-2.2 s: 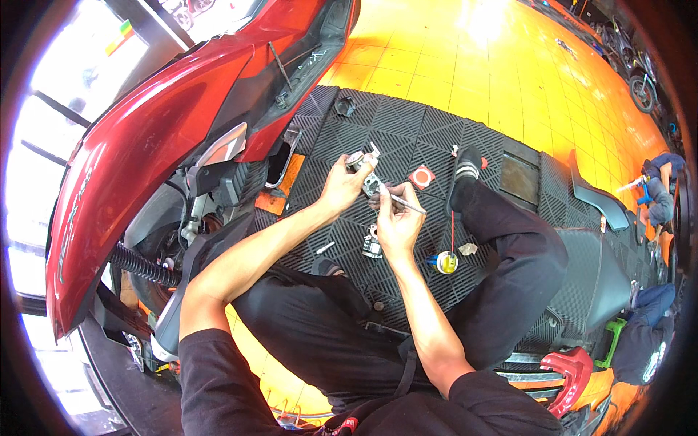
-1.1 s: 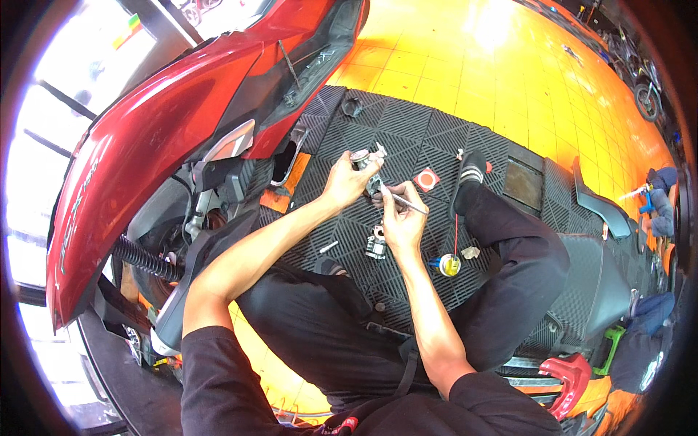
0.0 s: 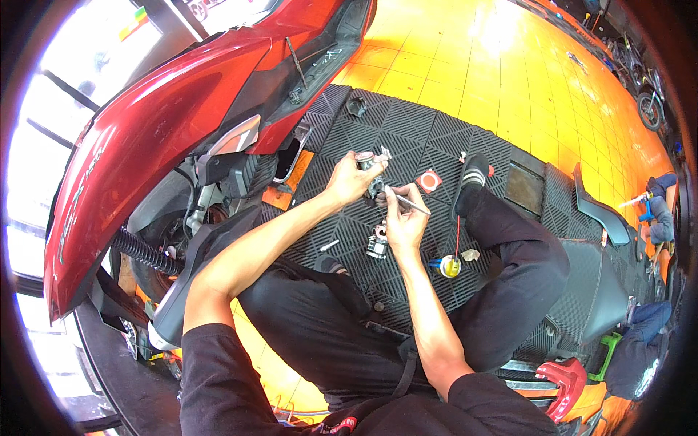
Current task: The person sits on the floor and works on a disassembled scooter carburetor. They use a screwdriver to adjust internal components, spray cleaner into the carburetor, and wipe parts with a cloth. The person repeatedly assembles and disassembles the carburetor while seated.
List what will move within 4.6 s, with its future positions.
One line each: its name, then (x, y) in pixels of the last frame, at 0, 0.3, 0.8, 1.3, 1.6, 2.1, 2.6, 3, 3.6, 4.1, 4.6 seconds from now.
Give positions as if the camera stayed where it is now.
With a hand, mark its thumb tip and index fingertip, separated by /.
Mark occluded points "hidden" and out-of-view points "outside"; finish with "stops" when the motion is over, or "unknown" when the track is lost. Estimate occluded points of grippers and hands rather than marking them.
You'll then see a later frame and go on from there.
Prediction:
thin metal screwdriver tool: (407, 202) (404, 202) (406, 201) (409, 199) (413, 200) (406, 205) (415, 201) (414, 201) (412, 197) (419, 189) (414, 194)

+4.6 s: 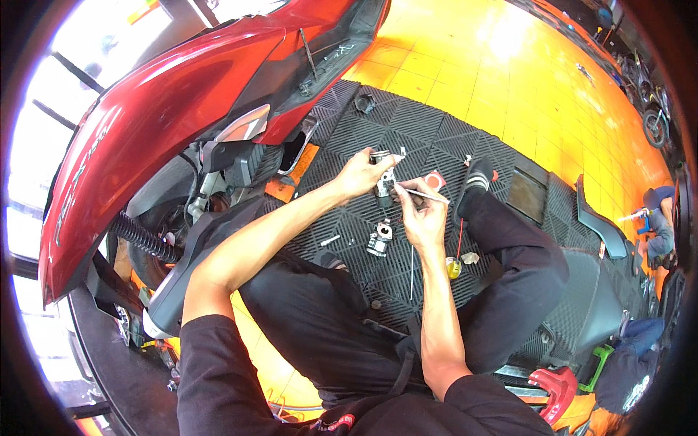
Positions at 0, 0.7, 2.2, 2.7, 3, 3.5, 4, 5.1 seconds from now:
silver metal carburetor body: (384, 173) (383, 173) (379, 179) (374, 180) (377, 179) (378, 175) (379, 176) (366, 168)
thin metal screwdriver tool: (421, 193) (421, 191) (411, 195) (407, 196) (413, 193) (413, 192) (413, 192) (415, 212)
left hand: (399, 158)/(382, 161) (396, 158)/(375, 162) (396, 167)/(364, 161) (392, 168)/(367, 168) (396, 168)/(372, 169) (396, 165)/(375, 164) (393, 163)/(375, 163) (383, 161)/(353, 158)
right hand: (398, 188)/(398, 189) (399, 186)/(398, 188) (393, 194)/(394, 189) (389, 195)/(390, 191) (396, 191)/(396, 189) (393, 187)/(393, 189) (396, 187)/(396, 189) (406, 213)/(411, 216)

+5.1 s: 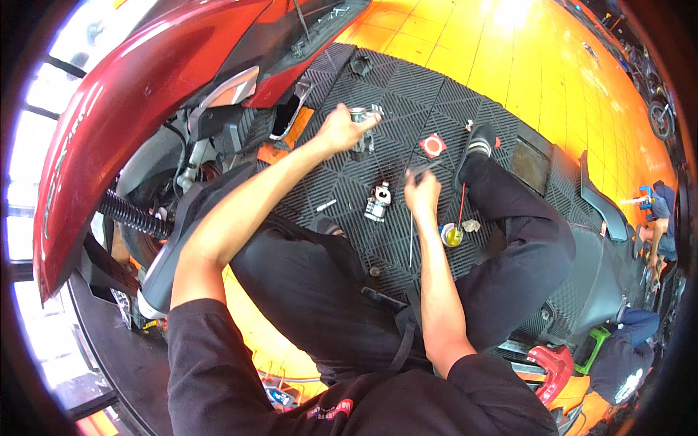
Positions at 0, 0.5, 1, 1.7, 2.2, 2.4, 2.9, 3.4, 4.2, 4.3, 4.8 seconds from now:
silver metal carburetor body: (363, 130) (369, 122) (349, 118) (350, 118) (350, 124) (352, 125) (353, 125) (353, 124) stops
thin metal screwdriver tool: (416, 177) (410, 227) (410, 227) hidden hidden hidden hidden hidden hidden hidden hidden
spray can with yellow cap and red straw: (449, 234) (449, 234) (440, 220) (396, 193) (379, 196) (380, 197) (385, 196) (390, 195) stops
left hand: (381, 122)/(349, 120) (387, 111)/(363, 114) (355, 103)/(346, 115) (355, 103)/(348, 122) (353, 110)/(338, 131) (354, 111)/(337, 132) (355, 113)/(338, 134) (359, 117)/(345, 129) (358, 117)/(339, 118) (360, 117)/(338, 116) (362, 117)/(337, 112)
right hand: (406, 177)/(411, 180) (418, 256)/(425, 265) (434, 212)/(464, 207) (386, 181)/(403, 170) (370, 189)/(386, 180) (369, 190)/(385, 180) (370, 188)/(386, 182) stops

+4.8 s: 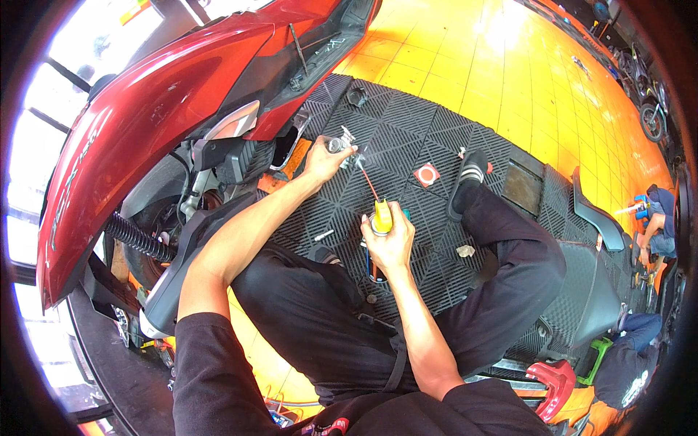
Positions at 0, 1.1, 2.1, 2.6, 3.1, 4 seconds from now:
left hand: (356, 150)/(333, 144) (344, 140)/(340, 152) (346, 144)/(340, 146) (352, 148)/(342, 142) (352, 142)/(345, 142) (356, 148)/(343, 148)

